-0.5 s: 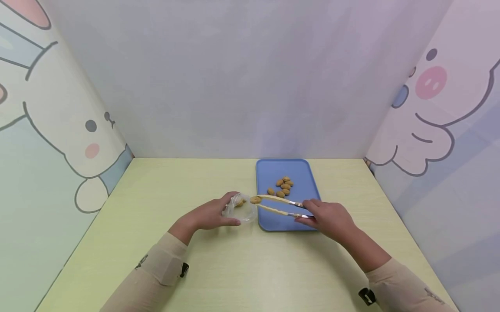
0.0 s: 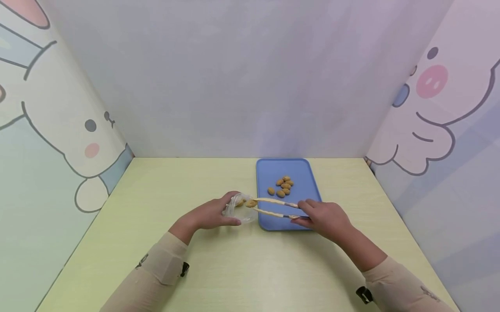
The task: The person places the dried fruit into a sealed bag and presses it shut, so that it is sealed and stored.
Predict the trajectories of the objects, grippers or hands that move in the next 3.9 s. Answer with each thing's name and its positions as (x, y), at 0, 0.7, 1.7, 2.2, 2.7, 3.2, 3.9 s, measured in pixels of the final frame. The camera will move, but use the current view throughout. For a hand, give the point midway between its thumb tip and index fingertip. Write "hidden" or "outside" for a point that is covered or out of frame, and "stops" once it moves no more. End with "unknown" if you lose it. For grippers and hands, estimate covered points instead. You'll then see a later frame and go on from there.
yellow-tipped tongs: (284, 210) (277, 212) (279, 207) (297, 185) (307, 189) (308, 194) (305, 198)
brown almond: (251, 204) (244, 207) (238, 209) stops
right hand: (300, 219) (291, 220) (292, 214) (314, 198) (322, 203) (324, 209) (321, 213)

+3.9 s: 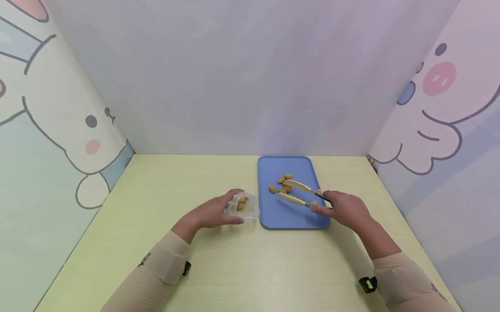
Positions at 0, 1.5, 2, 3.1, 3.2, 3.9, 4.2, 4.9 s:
brown almond: (283, 191) (283, 191) (283, 191) (281, 191) (281, 191) (278, 190) (276, 190) (269, 190)

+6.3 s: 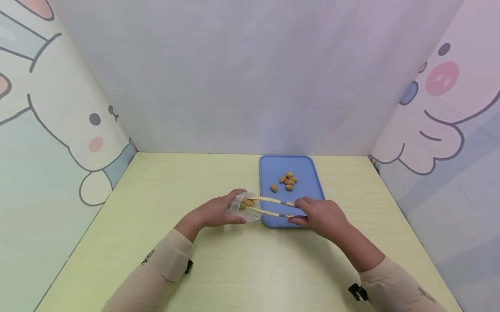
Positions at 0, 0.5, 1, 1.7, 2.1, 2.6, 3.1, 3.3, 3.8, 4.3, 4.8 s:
yellow-tipped tongs: (280, 209) (278, 210) (275, 209) (304, 189) (316, 184) (322, 186) (319, 192) (318, 194) (316, 195) stops
right hand: (297, 220) (293, 219) (291, 218) (321, 203) (335, 200) (337, 200) (333, 201) (330, 204) (328, 203) stops

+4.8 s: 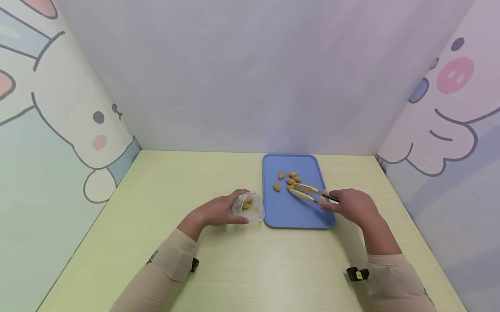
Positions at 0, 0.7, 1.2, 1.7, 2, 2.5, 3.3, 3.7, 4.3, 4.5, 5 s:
yellow-tipped tongs: (317, 196) (317, 195) (316, 195) (311, 198) (306, 201) (297, 205) (285, 211) (284, 210) (297, 197) (301, 194) (314, 188)
brown almond: (291, 187) (290, 185) (288, 186) (281, 188) (275, 191) (264, 198) (252, 207) (249, 206) stops
right hand: (328, 205) (329, 204) (326, 204) (324, 207) (319, 209) (311, 214) (298, 220) (297, 219) (308, 206) (312, 201) (325, 194)

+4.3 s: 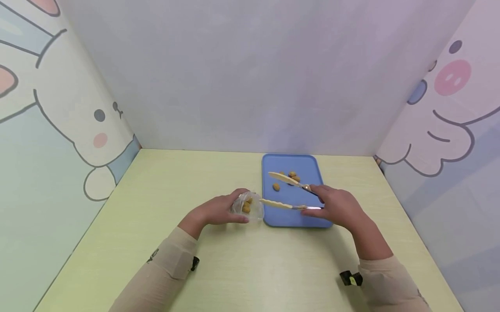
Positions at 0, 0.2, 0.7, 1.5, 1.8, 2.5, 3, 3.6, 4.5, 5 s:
yellow-tipped tongs: (297, 196) (301, 193) (313, 187) (305, 193) (302, 195) (300, 196) (300, 196) (301, 195) (300, 191) (297, 194)
brown almond: (277, 187) (277, 187) (277, 187) (277, 187) (277, 187) (277, 187) (277, 187) (277, 184) (273, 179) (266, 182)
right hand: (308, 205) (312, 200) (324, 193) (317, 199) (314, 202) (313, 206) stops

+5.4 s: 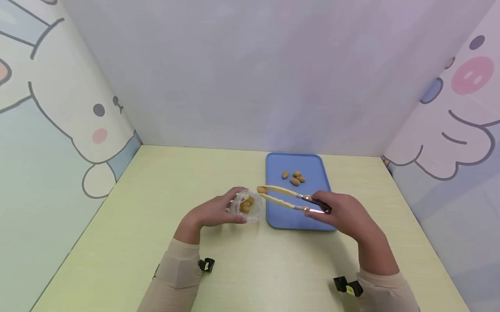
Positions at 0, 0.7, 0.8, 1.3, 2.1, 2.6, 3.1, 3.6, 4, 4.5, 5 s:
yellow-tipped tongs: (296, 201) (287, 209) (286, 210) (285, 212) (285, 212) (293, 203) (306, 191) (315, 185) (324, 181) (331, 181) (331, 185)
brown almond: (262, 190) (252, 202) (250, 203) (250, 205) (248, 205) (247, 205) hidden hidden hidden hidden hidden
right hand: (313, 215) (303, 222) (302, 223) (300, 223) (301, 224) (309, 217) (319, 204) (329, 197) (336, 196) (343, 198) (343, 199)

